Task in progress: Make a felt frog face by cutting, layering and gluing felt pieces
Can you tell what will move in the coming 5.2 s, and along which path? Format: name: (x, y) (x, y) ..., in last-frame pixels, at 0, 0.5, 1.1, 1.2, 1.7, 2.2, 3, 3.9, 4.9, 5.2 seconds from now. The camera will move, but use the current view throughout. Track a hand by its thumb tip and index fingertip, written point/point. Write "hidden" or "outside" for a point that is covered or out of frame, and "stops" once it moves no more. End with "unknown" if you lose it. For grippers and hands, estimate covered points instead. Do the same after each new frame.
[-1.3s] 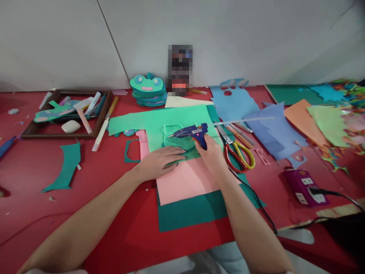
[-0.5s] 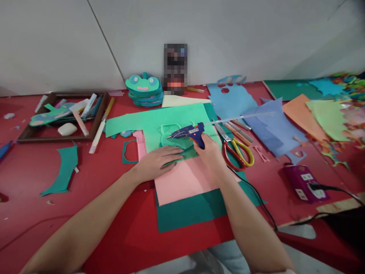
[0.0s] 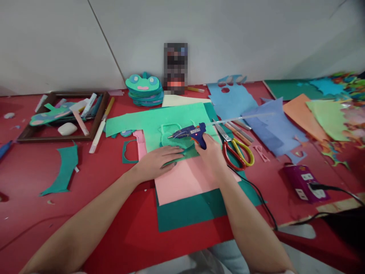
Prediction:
blue hot glue gun: (193, 132) (194, 132) (197, 132) (196, 132) (197, 132) (196, 132) (197, 133) (197, 133) (202, 132) (203, 132)
right hand: (198, 142)/(197, 141) (198, 142)/(197, 138) (200, 142)/(199, 137) (200, 143)/(199, 137) (190, 143)/(202, 136) (192, 143)/(201, 138) (198, 145)/(199, 139) (201, 146)/(201, 142) (206, 146)/(209, 146) (207, 146)/(208, 146)

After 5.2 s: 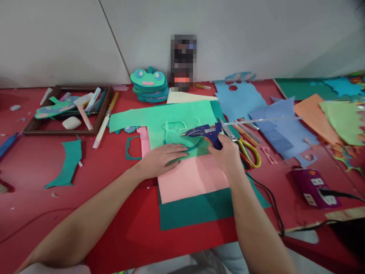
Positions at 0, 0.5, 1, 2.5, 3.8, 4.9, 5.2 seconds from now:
blue hot glue gun: (209, 131) (211, 130) (213, 130) (218, 130) (221, 131) (224, 129) (224, 129)
right hand: (212, 145)/(214, 145) (215, 144)/(214, 141) (216, 144)/(215, 142) (220, 144)/(219, 139) (210, 139)/(223, 135) (214, 141)/(221, 135) (210, 139)/(222, 133)

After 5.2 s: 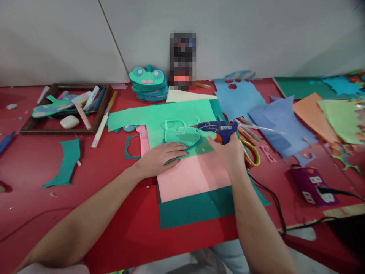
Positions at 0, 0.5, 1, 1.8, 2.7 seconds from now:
right hand: (209, 138)/(221, 132) (215, 143)/(224, 134) (216, 143)/(223, 136) (219, 143)/(225, 137) (222, 145)/(225, 138)

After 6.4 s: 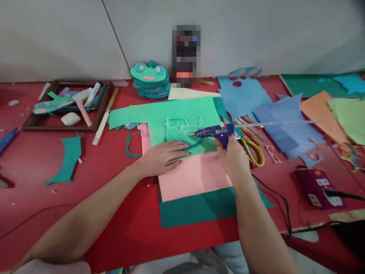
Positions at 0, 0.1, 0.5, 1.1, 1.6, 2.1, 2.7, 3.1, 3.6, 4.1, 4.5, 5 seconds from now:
right hand: (221, 146)/(224, 140) (221, 146)/(224, 140) (220, 146)/(223, 139) (217, 147)/(223, 138) (213, 145)/(222, 139) (209, 144)/(223, 137) (214, 147)/(221, 142) (215, 147)/(220, 142) (216, 148)/(219, 142) stops

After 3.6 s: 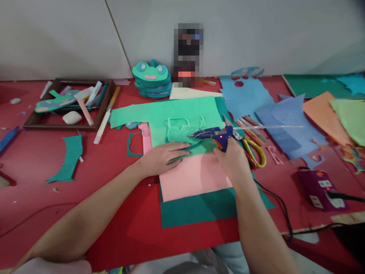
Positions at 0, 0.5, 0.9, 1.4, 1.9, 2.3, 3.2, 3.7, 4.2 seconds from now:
blue hot glue gun: (219, 133) (219, 133) (218, 133) (217, 133) (216, 133) (215, 134) (213, 134) (211, 133) (209, 134)
right hand: (217, 148)/(220, 142) (217, 148)/(220, 143) (217, 148)/(219, 143) (217, 148)/(219, 143) (216, 148)/(217, 143) (215, 148)/(217, 143) (213, 148)/(213, 143) (211, 148)/(212, 144) (211, 148)/(210, 143)

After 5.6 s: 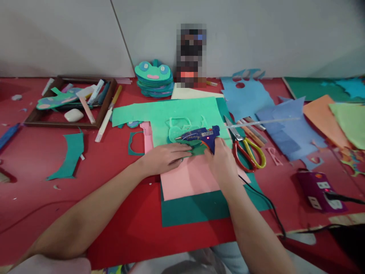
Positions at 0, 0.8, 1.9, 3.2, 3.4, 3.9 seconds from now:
blue hot glue gun: (206, 135) (205, 135) (205, 135) (211, 135) (214, 135) (216, 135)
left hand: (181, 159)/(192, 155) (182, 159)/(192, 155) (183, 159)/(192, 156) (168, 140)/(170, 136) stops
right hand: (208, 149)/(208, 144) (207, 149)/(207, 145) (208, 149)/(207, 144) (214, 149)/(215, 145) (216, 149)/(218, 143) (218, 148)/(219, 142)

